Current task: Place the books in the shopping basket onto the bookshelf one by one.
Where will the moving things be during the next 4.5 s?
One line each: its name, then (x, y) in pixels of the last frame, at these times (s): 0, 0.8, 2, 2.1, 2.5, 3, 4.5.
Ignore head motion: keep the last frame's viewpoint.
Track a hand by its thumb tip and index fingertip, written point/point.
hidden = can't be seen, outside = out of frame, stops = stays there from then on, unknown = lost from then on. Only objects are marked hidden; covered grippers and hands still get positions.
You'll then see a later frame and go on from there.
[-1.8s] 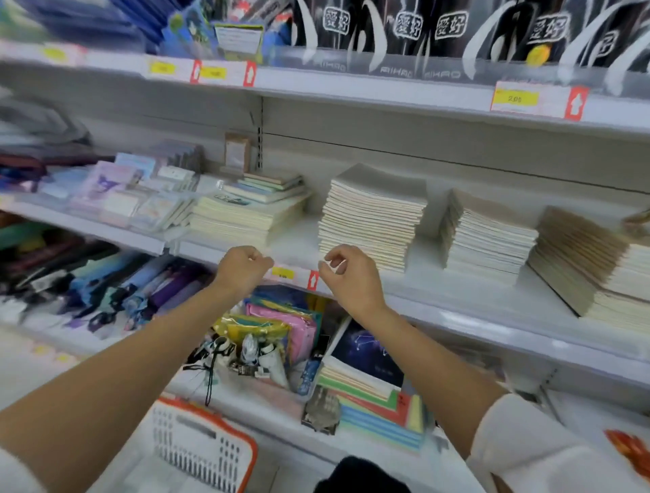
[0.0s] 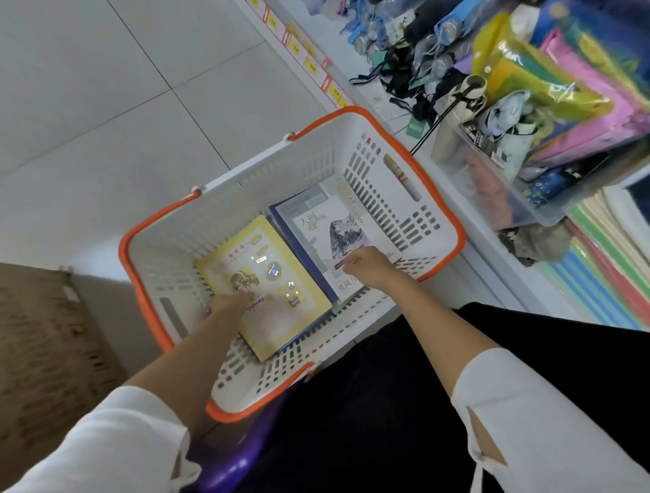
yellow cartoon notebook: (264, 287) (249, 290) (198, 249) (196, 244) (228, 184) (382, 52) hidden
white notebook with mountain cover: (337, 236) (339, 231) (263, 284) (268, 280) (309, 236) (510, 151) hidden
left hand: (250, 292)/(234, 304) (236, 290)/(223, 292) (251, 276)/(242, 278) (252, 269)/(244, 270) (281, 220)/(285, 222) (453, 103)/(434, 117) unknown
right hand: (347, 266)/(346, 266) (336, 288)/(352, 261) (290, 297)/(285, 272) (308, 282)/(311, 257) (348, 240)/(363, 225) (649, 200)/(631, 181) unknown

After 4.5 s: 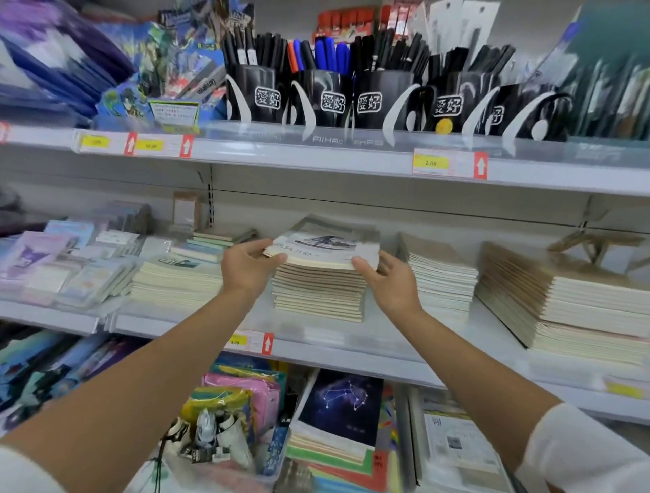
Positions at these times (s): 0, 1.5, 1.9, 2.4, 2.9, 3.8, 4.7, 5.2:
white notebook with mountain cover: (325, 244) (329, 229) stops
left hand: (286, 255)/(270, 241) (291, 243)/(283, 232) (225, 304)/(217, 331) outside outside outside outside outside
right hand: (349, 260)/(367, 263) (352, 251)/(371, 241) (300, 295)/(301, 300) outside outside outside outside outside

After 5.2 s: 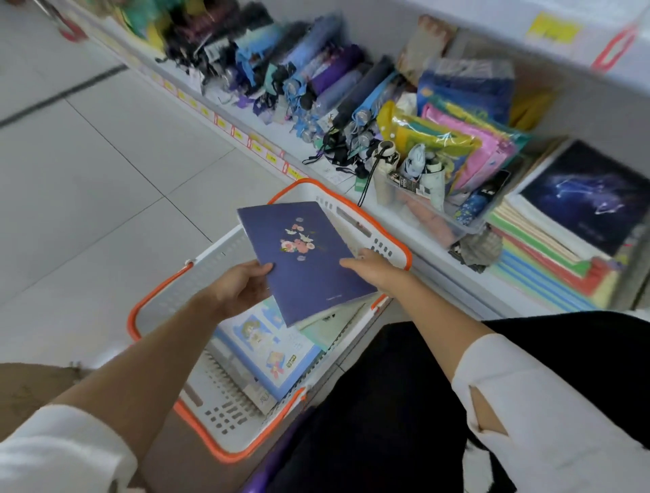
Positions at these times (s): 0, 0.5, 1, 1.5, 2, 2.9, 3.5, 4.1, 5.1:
navy notebook with flower cover: (305, 260) (358, 205) (481, 96) outside outside outside outside hidden hidden
left hand: (273, 268)/(284, 265) (314, 222)/(325, 209) (393, 98)/(412, 82) outside outside outside outside (421, 104)/(411, 106) (253, 318)/(255, 320)
right hand: (340, 260)/(355, 254) (422, 210)/(427, 199) (564, 119)/(548, 127) outside outside outside outside (505, 84)/(499, 81) (329, 290)/(329, 281)

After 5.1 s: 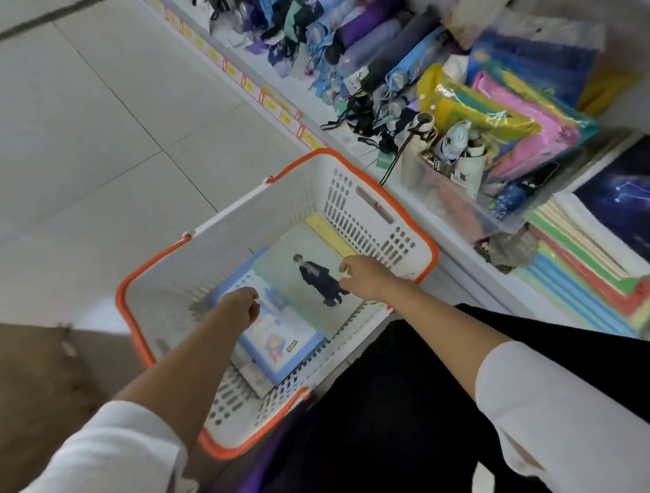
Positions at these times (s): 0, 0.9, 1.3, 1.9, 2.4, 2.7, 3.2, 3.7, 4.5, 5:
pale green notebook with man in coat: (313, 278) (315, 270) (300, 279) (297, 282) (335, 244) (394, 214) outside hidden hidden hidden
blue cartoon notebook: (270, 323) (270, 310) (263, 317) (251, 296) (268, 259) (374, 300) outside hidden hidden hidden
left hand: (254, 300)/(256, 302) (243, 318)/(247, 323) (244, 313)/(253, 322) (271, 292)/(267, 294) (287, 249)/(293, 241) (356, 194)/(362, 191) outside unknown
right hand: (340, 280)/(340, 269) (324, 295)/(340, 265) (314, 308)/(330, 266) (315, 302)/(322, 275) (367, 242)/(367, 212) (452, 215)/(465, 179) unknown

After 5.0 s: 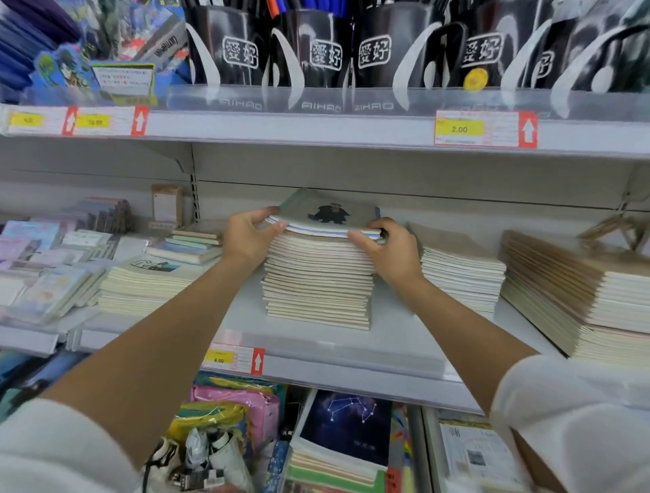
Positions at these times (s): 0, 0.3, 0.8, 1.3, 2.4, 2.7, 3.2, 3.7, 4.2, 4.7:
left hand: (287, 223)/(276, 210) (287, 223)/(277, 211) (277, 249)/(262, 232) outside outside outside outside outside outside outside
right hand: (352, 231)/(367, 225) (354, 229)/(367, 225) (343, 244)/(356, 233) (124, 471)/outside outside outside outside outside outside outside

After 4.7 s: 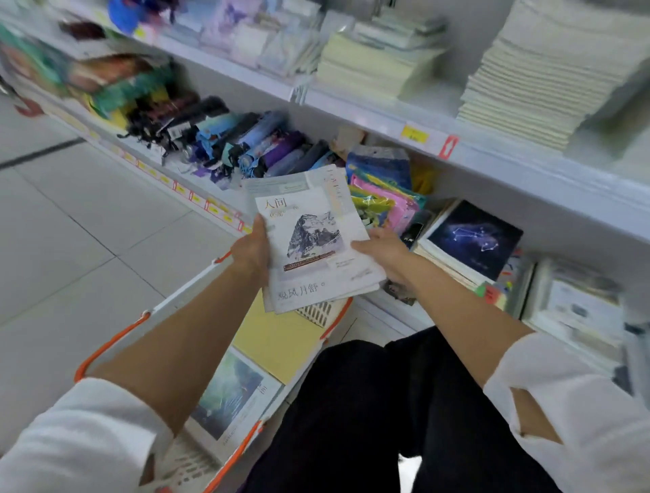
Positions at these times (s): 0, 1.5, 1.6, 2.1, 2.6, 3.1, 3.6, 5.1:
white notebook with mountain cover: (310, 239) outside outside outside outside outside outside hidden
left hand: (257, 212)/(268, 240) (531, 17)/outside (535, 8)/outside outside outside (435, 79)/(431, 74) (275, 210)/(272, 211) (210, 411)/(185, 425)
right hand: (351, 250)/(352, 245) outside outside outside (645, 0)/outside (523, 41)/(540, 24) (318, 188)/(325, 180) (282, 333)/(298, 317)

